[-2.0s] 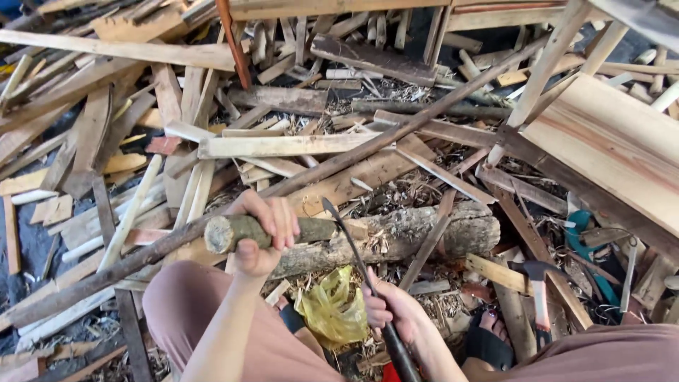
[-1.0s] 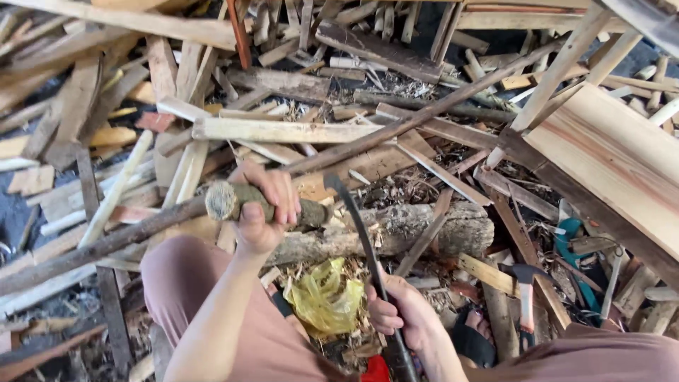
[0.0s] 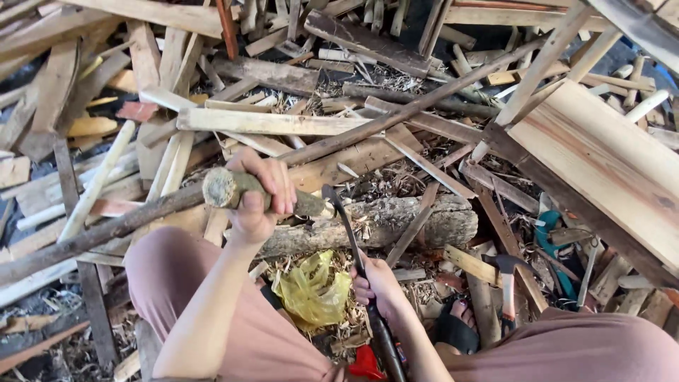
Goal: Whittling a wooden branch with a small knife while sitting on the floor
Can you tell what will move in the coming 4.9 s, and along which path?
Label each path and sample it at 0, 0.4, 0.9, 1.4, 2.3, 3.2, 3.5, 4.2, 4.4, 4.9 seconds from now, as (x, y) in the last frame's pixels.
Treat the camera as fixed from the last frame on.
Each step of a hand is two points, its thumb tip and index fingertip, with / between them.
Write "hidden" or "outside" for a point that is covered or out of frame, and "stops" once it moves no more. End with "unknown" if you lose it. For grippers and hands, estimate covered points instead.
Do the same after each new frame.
bark-covered wooden branch: (278, 198) (283, 194) (281, 191) (277, 183) (281, 165) (284, 148) (278, 151) (267, 168) (286, 170) (286, 173)
curved knife with dark handle: (364, 278) (364, 280) (355, 275) (358, 268) (352, 262) (351, 255) (357, 252) (365, 251) (356, 255) (364, 254)
left hand: (260, 203)/(271, 190) (251, 195)/(266, 187) (242, 171)/(245, 161) (246, 164)/(246, 154) (287, 135)/(272, 130) (312, 131)/(283, 116) (307, 132)/(280, 123) (301, 150)/(284, 144) (316, 151)/(296, 145) (298, 152)/(287, 145)
right hand: (358, 255)/(354, 280) (363, 255)/(356, 275) (352, 252)/(348, 279) (358, 249)/(351, 278) (347, 266)/(353, 270) (347, 259)/(346, 261) (355, 260)/(356, 257) (359, 268)/(357, 258) (351, 262)/(347, 264) (357, 257)/(359, 247)

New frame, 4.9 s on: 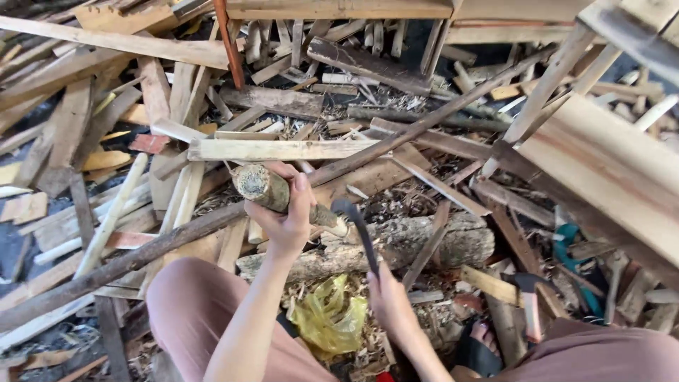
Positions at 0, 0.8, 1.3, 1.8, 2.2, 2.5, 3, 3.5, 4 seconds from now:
bark-covered wooden branch: (293, 202) (286, 203) (280, 201) (276, 208) (266, 211) (257, 204) (252, 208) (253, 208) (247, 205)
curved knife with dark handle: (376, 274) (358, 265) (353, 268) (346, 265) (353, 266) (335, 281) (336, 272) (341, 265) (344, 264)
left hand: (303, 180)/(292, 175) (270, 175)/(261, 172) (256, 175)/(249, 172) (234, 175)/(229, 173) (229, 176)/(219, 170) (216, 177)/(196, 171) (198, 173)/(185, 174) (195, 178)/(182, 177) (199, 176)/(178, 170)
right hand: (369, 277)/(370, 266) (357, 276)/(362, 271) (352, 279)/(354, 278) (357, 282)/(349, 259) (349, 275)/(351, 270) (342, 291)/(340, 276) (334, 279)/(339, 268) (334, 282)/(341, 270) (344, 275)/(351, 259)

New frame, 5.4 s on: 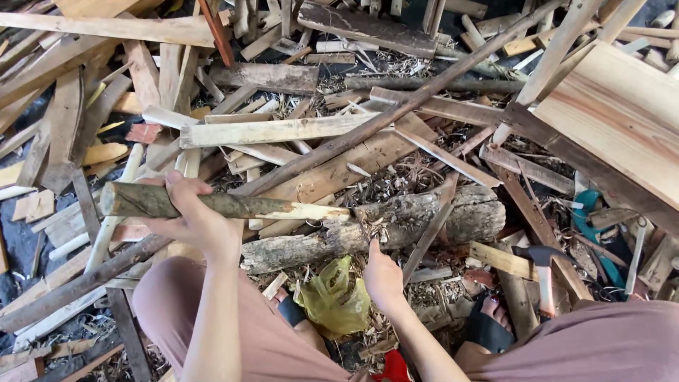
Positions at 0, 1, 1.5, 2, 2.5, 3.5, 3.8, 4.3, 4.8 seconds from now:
bark-covered wooden branch: (228, 206) (236, 222) (232, 216) (231, 211) (245, 219) (242, 217) (247, 218) (242, 212) (245, 223)
curved knife with dark handle: (373, 253) (370, 253) (369, 252) (367, 251) (325, 271) (338, 270) (353, 265) (355, 260) (345, 267)
left hand: (175, 181)/(153, 181) (186, 202)/(175, 206) (171, 190)/(168, 201) (170, 189)/(162, 192) (189, 205)/(177, 207) (184, 193)/(175, 195) (193, 196)/(178, 194) (188, 185)/(174, 192) (190, 202)/(183, 202)
right hand: (376, 267)/(380, 242) (369, 255)/(375, 245) (368, 256)/(370, 246) (359, 258)/(365, 247) (332, 282)/(334, 256) (330, 279)/(340, 261) (347, 272)/(356, 257) (353, 262)/(360, 249) (346, 268)/(351, 268)

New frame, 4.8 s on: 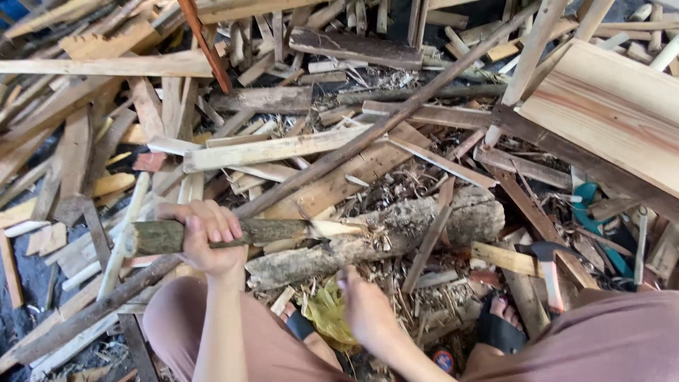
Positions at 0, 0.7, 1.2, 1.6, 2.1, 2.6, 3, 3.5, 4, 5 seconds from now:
bark-covered wooden branch: (246, 232) (247, 225) (243, 227) (236, 223) (243, 222) (235, 224) (239, 226) (235, 225) (236, 220) (252, 208)
curved knife with dark handle: (345, 276) (356, 265) (356, 270) (354, 270) (363, 267) (352, 264) (340, 276) (336, 275) (342, 275) (347, 264)
left hand: (194, 214)/(187, 215) (185, 206)/(183, 208) (181, 205)/(176, 206) (174, 202)/(173, 204) (180, 203)/(176, 203) (175, 202)/(169, 205) (184, 205)/(179, 208) (177, 198)/(172, 207) (178, 186)/(163, 199) (228, 177)/(188, 185)
right hand: (346, 276)/(351, 277) (353, 272)/(358, 257) (353, 270)/(357, 260) (337, 287)/(349, 267) (358, 273)/(363, 276) (347, 268)/(351, 269) (343, 288)/(343, 278) (332, 278)/(337, 270) (335, 281)/(337, 270) (341, 272)/(337, 272)

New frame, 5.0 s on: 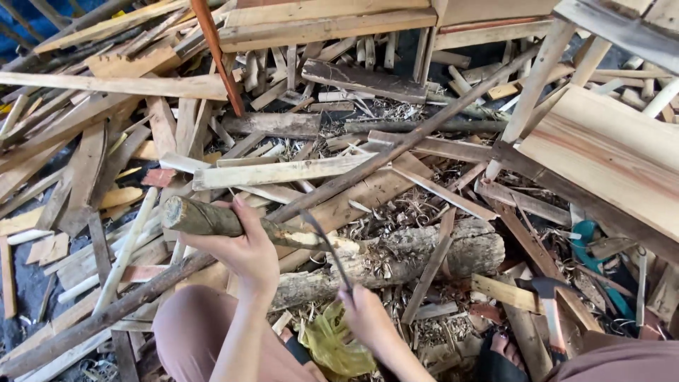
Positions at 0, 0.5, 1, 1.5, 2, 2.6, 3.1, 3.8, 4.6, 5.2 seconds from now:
bark-covered wooden branch: (260, 230) (256, 227) (251, 225) (247, 228) (244, 224) (254, 230) (252, 227) (246, 231) stops
curved knife with dark handle: (348, 289) (347, 287) (359, 290) (374, 293) (353, 284) (335, 296) (334, 286) (323, 284) (338, 290) (341, 287)
left hand: (239, 200)/(201, 206) (228, 196)/(183, 203) (218, 197)/(171, 205) (216, 204)/(164, 218) (215, 197)/(162, 204) (215, 207)/(162, 209) (206, 203)/(150, 211) (201, 202)/(168, 197) (201, 214)/(161, 211) (213, 212)/(189, 203)
right hand: (341, 297)/(337, 297) (338, 288)/(339, 295) (358, 297)/(356, 287) (364, 291)/(366, 295) (345, 288)/(347, 292) (344, 305)/(339, 297) (341, 297)/(346, 285) (329, 279)/(324, 311) (345, 292)/(348, 292) (347, 295)/(347, 286)

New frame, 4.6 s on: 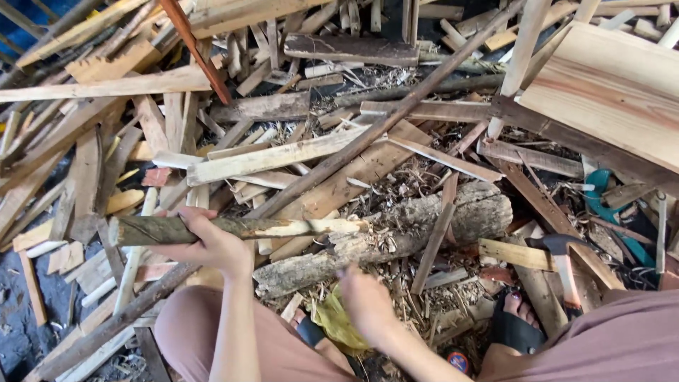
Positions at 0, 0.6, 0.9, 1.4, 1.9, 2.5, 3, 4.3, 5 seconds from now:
bark-covered wooden branch: (238, 229) (237, 224) (235, 231) (234, 232) (232, 228) (213, 235) (260, 256) (278, 202) (276, 219)
curved knife with dark handle: (342, 274) (345, 270) (383, 270) (340, 278) (374, 264) (422, 267) (401, 335) (420, 282) (380, 274)
left hand: (188, 213)/(146, 215) (198, 210)/(172, 204) (198, 214)/(188, 210) (186, 209)/(171, 202) (177, 204)/(170, 207) (103, 239)/(93, 232) (101, 239)/(118, 211) (285, 170)/(277, 163) (284, 192)/(267, 188)
right hand: (348, 274)/(353, 274) (351, 277)/(352, 268) (376, 268)/(379, 267) (340, 285)/(344, 281) (372, 270)/(375, 269) (414, 253)/(431, 256) (448, 283)/(401, 248) (407, 272)/(395, 268) (370, 278)/(367, 279)

